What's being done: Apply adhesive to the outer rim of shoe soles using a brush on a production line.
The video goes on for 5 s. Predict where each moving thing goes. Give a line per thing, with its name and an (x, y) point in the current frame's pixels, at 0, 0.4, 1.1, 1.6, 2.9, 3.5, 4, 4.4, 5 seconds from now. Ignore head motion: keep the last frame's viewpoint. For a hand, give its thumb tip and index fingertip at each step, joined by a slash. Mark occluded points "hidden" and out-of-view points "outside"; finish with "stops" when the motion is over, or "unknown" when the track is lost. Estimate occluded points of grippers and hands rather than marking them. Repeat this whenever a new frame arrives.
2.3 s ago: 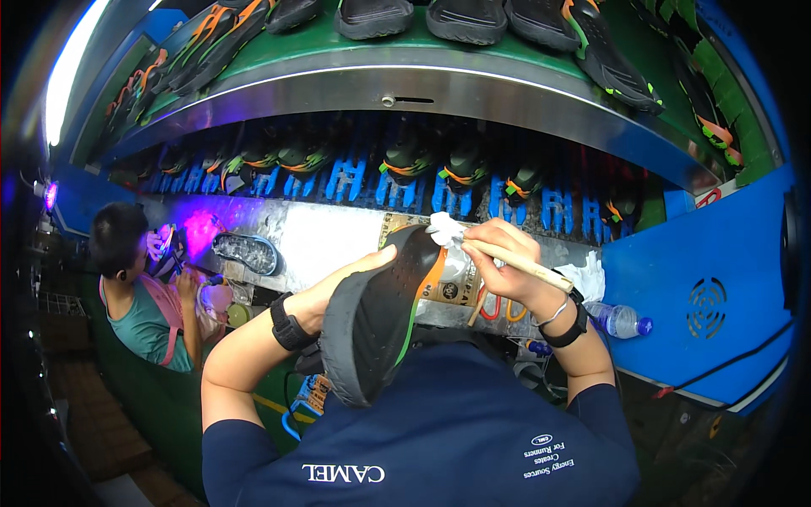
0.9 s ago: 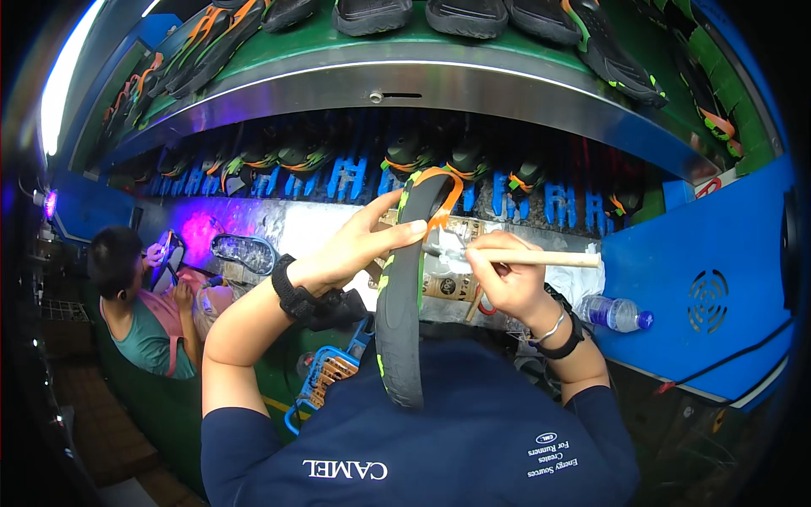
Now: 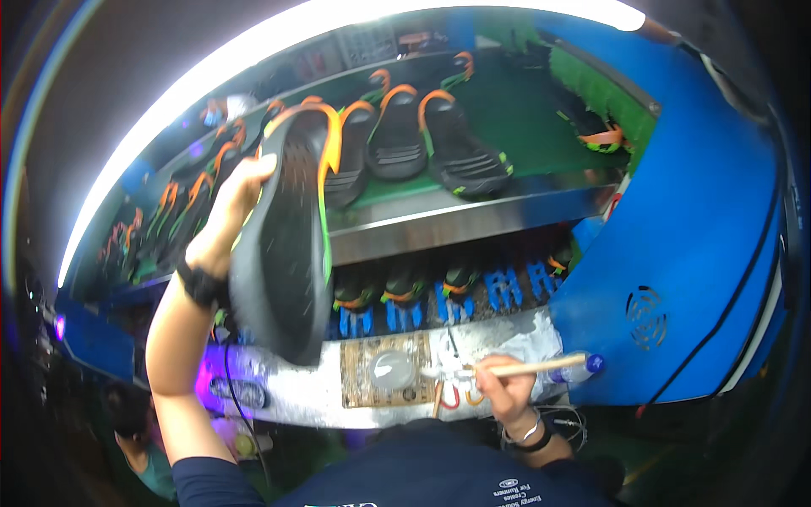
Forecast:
wooden-handled glue brush: (513, 369) (577, 392) (580, 381) (522, 371) (418, 345) (410, 347) (421, 348) (421, 348) (413, 377)
black sole with orange and green trim: hidden hidden hidden (391, 277) (313, 409) (315, 420) (327, 415) (330, 410) (331, 398)
left hand: (272, 158)/(301, 168) (467, 63)/(451, 57) (397, 55)/(383, 41) (296, 263)/(322, 241) (302, 360)/(334, 369) (306, 373)/(340, 380) (320, 377)/(344, 362) (322, 374)/(339, 350) (322, 364)/(329, 335)
right hand: (482, 373)/(479, 371) (550, 381)/(547, 381) (560, 372)/(557, 373) (490, 372)/(489, 375) (388, 347)/(384, 339) (380, 348)/(376, 342) (392, 350)/(389, 347) (385, 353)/(384, 351) (379, 383)/(379, 382)

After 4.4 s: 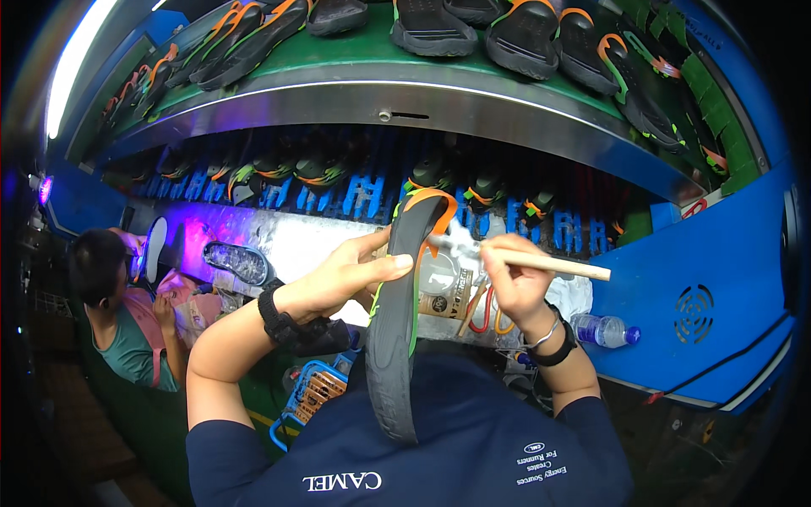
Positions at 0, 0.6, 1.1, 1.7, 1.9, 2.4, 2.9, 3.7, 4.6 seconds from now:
wooden-handled glue brush: (530, 260) (518, 291) (546, 272) (524, 291) (542, 306) (616, 345) (621, 346) (501, 278) (531, 266)
black sole with orange and green trim: (400, 311) (401, 294) (403, 285) (409, 274) (424, 257) (604, 17) (651, 34) hidden hidden
black sole with orange and green trim: (644, 99) (644, 99) (644, 99) (644, 99) (644, 99) (644, 99) (669, 119) (369, 358) (367, 199)
left hand: (405, 260)/(413, 234) (410, 246)/(400, 213) (415, 242)/(402, 203) (421, 226)/(406, 186) (437, 212)/(424, 175) outside (632, 88)/(644, 101) (355, 376)/(383, 349) (363, 269)/(367, 189)
right hand: (482, 253)/(484, 250) (470, 288)/(472, 287) (498, 270)/(495, 269) (477, 287)/(480, 289) (498, 307)/(499, 307) (599, 332)/(593, 326) (606, 332)/(603, 327) (474, 275)/(475, 274) (494, 272)/(493, 262)

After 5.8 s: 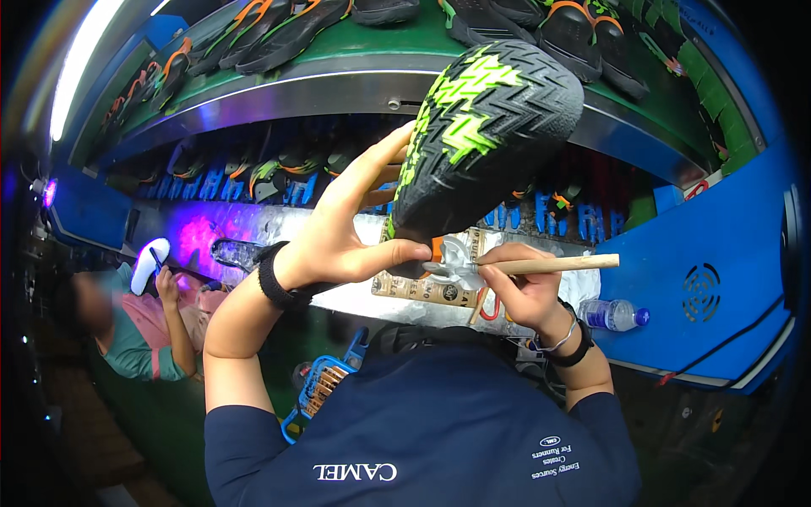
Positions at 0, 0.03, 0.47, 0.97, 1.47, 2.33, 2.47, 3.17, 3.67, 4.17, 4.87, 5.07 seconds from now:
wooden-handled glue brush: (530, 266) (530, 266) (536, 263) (535, 265) (577, 207) (581, 294) (639, 311) (637, 376) (634, 349) (501, 259) (517, 245) (552, 247)
black sole with orange and green trim: (475, 152) (476, 152) (444, 159) (444, 178) (454, 204) (510, 179) (547, 175) (629, 18) hidden hidden hidden hidden
black sole with orange and green trim: (621, 57) (621, 57) (621, 57) (621, 57) (621, 57) (621, 57) (621, 57) (588, 59) (650, 145) (391, 362) (353, 248) (377, 166)
left hand: (423, 260)/(412, 131) (425, 260)/(412, 130) (433, 246)/(425, 144) (442, 235)/(433, 158) (451, 255)/(448, 183) (497, 234)/(490, 161) (532, 188)/(529, 148) (602, 63)/(618, 68) (665, 129)/(686, 127) (376, 370)/(387, 359) (348, 279)/(359, 241) (378, 224)/(373, 161)
right hand: (484, 269)/(485, 264) (485, 271)/(485, 266) (497, 261)/(499, 258) (492, 261)/(492, 262) (531, 196)/(534, 193) (540, 295)/(543, 292) (608, 300)/(609, 292) (630, 360)/(628, 354) (618, 331)/(618, 325) (480, 262)/(481, 260) (489, 247)/(488, 244) (520, 249)/(518, 239)

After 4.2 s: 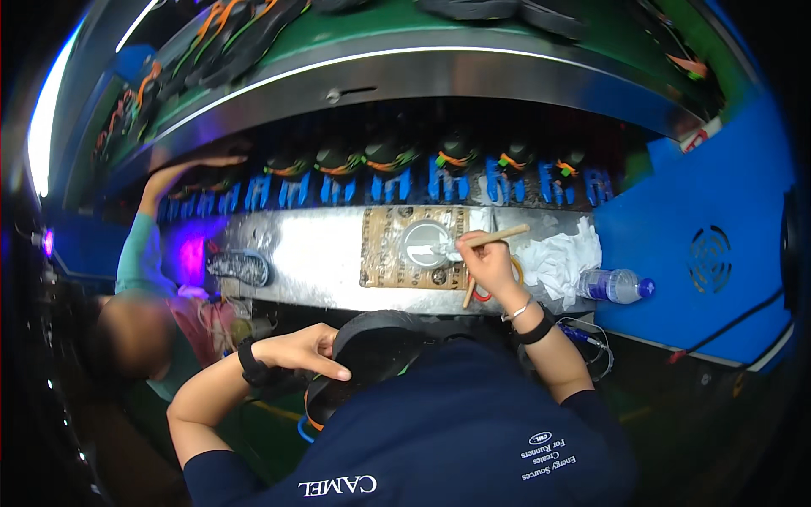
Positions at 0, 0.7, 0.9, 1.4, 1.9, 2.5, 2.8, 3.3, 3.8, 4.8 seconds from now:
wooden-handled glue brush: (482, 240) (494, 224) (518, 228) (503, 255) (490, 275) (514, 252) (498, 256) (549, 183) (495, 286) (638, 361)
black sole with orange and green trim: (370, 361) (321, 251) (322, 165) (402, 140) (410, 118) (399, 159) (401, 172) (406, 187) (409, 174) hidden
left hand: (350, 372)/(364, 359) (305, 286)/(320, 243) (310, 232)/(307, 164) (366, 260)/(352, 124) (367, 245)/(330, 112) (383, 229)/(368, 126) (388, 226)/(377, 136) (393, 236)/(388, 148) (404, 224)/(391, 137) (619, 16)/(617, 17)
right hand: (459, 245)/(461, 243) (463, 229)/(463, 226) (482, 234)/(479, 223) (442, 253)/(444, 245) (438, 279)/(439, 272) (464, 251)/(463, 245) (448, 252)/(447, 247) (494, 164)/(494, 158) (448, 270)/(450, 268) (630, 347)/(626, 339)

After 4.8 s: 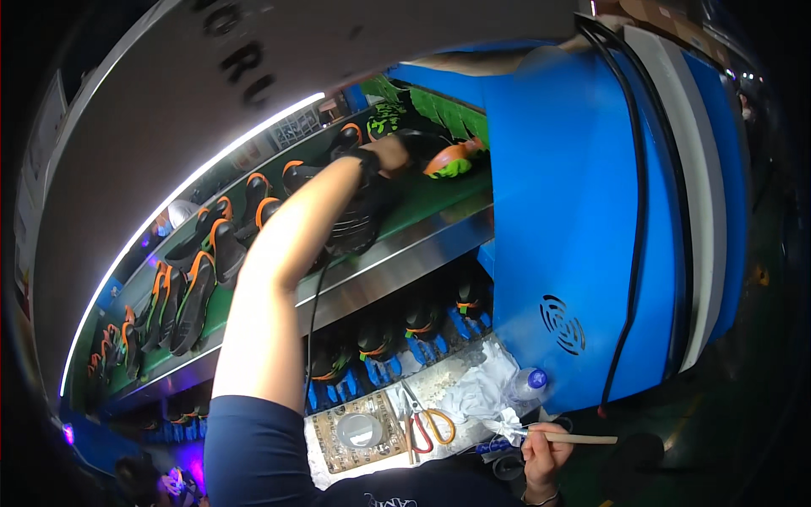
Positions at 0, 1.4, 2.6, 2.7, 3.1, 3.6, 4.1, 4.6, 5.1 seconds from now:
wooden-handled glue brush: (558, 437) (382, 411) (323, 423) (321, 427) (326, 420) (312, 419) (316, 434) (297, 376) (330, 431)
black sole with orange and green trim: (354, 222) (307, 505) (208, 385) (209, 386) (221, 393) (241, 396) (239, 398) (251, 408) (249, 395)
left hand: (397, 170)/(400, 169) outside/(302, 493) (245, 438)/(201, 382) (246, 438)/(195, 384) (246, 431)/(223, 379) (252, 422)/(245, 378) (250, 421)/(245, 380) (258, 428)/(256, 388) (259, 420)/(257, 380)
right hand: (537, 434)/(533, 429) (371, 420)/(376, 418) (308, 438)/(305, 435) (306, 439)/(304, 435) (307, 427)/(304, 424) (296, 426)/(291, 424) (299, 439)/(296, 438) (281, 378)/(277, 376) (305, 428)/(302, 428)

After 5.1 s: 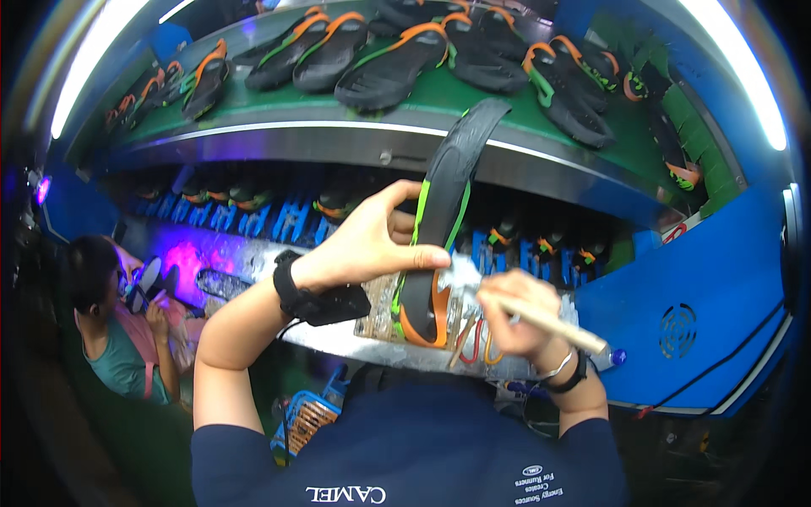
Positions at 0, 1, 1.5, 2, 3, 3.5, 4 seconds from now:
wooden-handled glue brush: (532, 314) (627, 409) (618, 393) (608, 374) (553, 308) (465, 299) (495, 281)
black sole with orange and green trim: hidden hidden hidden hidden (378, 390) (375, 415) (339, 321)
left hand: (449, 260)/(436, 199) (624, 73)/(607, 71) (590, 27)/(575, 30) (541, 11)/(538, 20) (294, 421)/(330, 342) (379, 405)/(392, 382) (342, 273)/(368, 292)
right hand: (483, 295)/(485, 294) (618, 397)/(618, 390) (605, 375)/(603, 371) (592, 361)/(590, 356) (525, 302)/(524, 297) (449, 303)/(453, 303) (464, 286)/(465, 282)

